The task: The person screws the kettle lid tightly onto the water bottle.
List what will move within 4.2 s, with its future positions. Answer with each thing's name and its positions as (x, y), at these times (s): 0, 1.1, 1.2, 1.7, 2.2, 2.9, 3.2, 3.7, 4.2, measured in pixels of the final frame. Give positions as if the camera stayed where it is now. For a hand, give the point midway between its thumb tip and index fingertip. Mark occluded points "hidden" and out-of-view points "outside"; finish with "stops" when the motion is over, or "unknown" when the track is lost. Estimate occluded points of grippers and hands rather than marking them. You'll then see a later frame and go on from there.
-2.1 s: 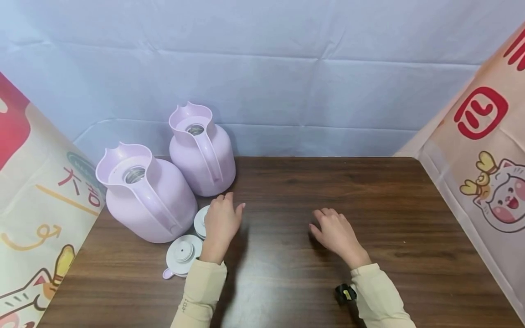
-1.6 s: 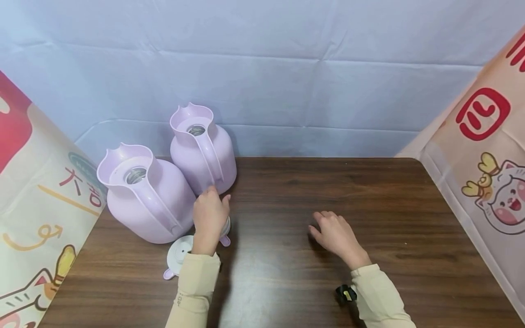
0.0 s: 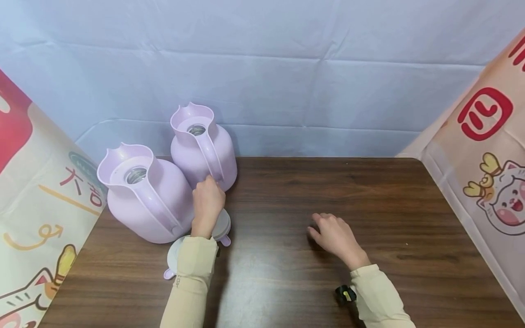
lilac thermos kettle: (203, 155) (215, 156) (218, 157) (235, 162) (254, 170) (286, 179) (292, 182) stops
left hand: (221, 185) (230, 193) (233, 194) (245, 203) (263, 214) (288, 229) (296, 232) (298, 231) (298, 227)
right hand: (316, 223) (319, 223) (319, 222) (314, 214) (311, 208) (321, 199) (326, 198) (327, 199) (327, 204)

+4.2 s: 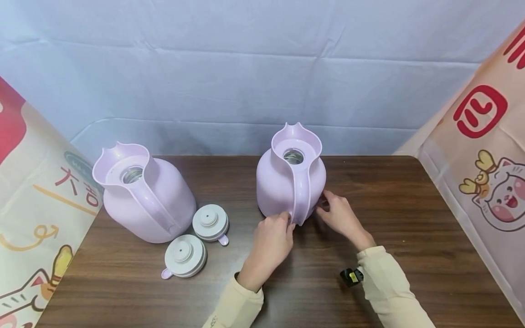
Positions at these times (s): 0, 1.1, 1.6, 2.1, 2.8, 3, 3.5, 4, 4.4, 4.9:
left hand: (296, 225) (240, 216) (229, 215) (227, 216) (230, 221) (230, 220) (229, 220) (230, 218) (229, 214) (230, 209)
right hand: (324, 202) (311, 223) (305, 223) stops

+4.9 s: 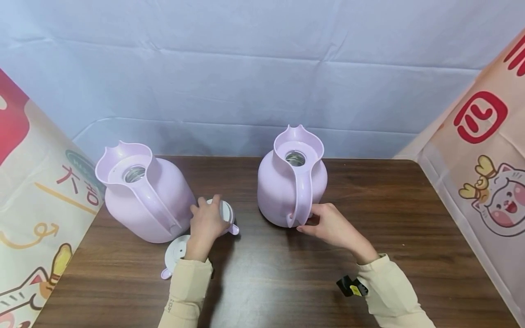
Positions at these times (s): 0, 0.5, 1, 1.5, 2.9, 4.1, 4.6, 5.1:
lilac and white kettle lid: (218, 215) (221, 207) (224, 196) (226, 192) (222, 184) (227, 168) (234, 154) (256, 142)
left hand: (231, 210) (231, 204) (233, 194) (240, 190) (235, 183) (236, 167) (243, 154) (264, 141)

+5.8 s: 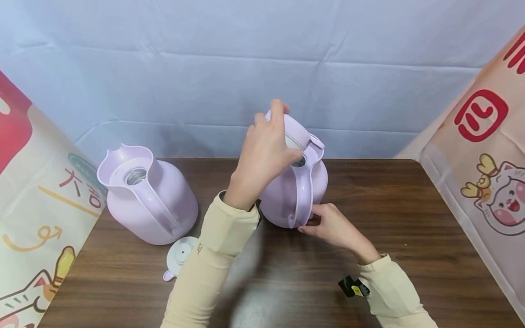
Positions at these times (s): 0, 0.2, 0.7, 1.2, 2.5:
lilac and white kettle lid: (290, 132) (298, 133) (306, 136) (307, 140) (306, 141)
left hand: (296, 133) (302, 134) (312, 138) (313, 141) (315, 135)

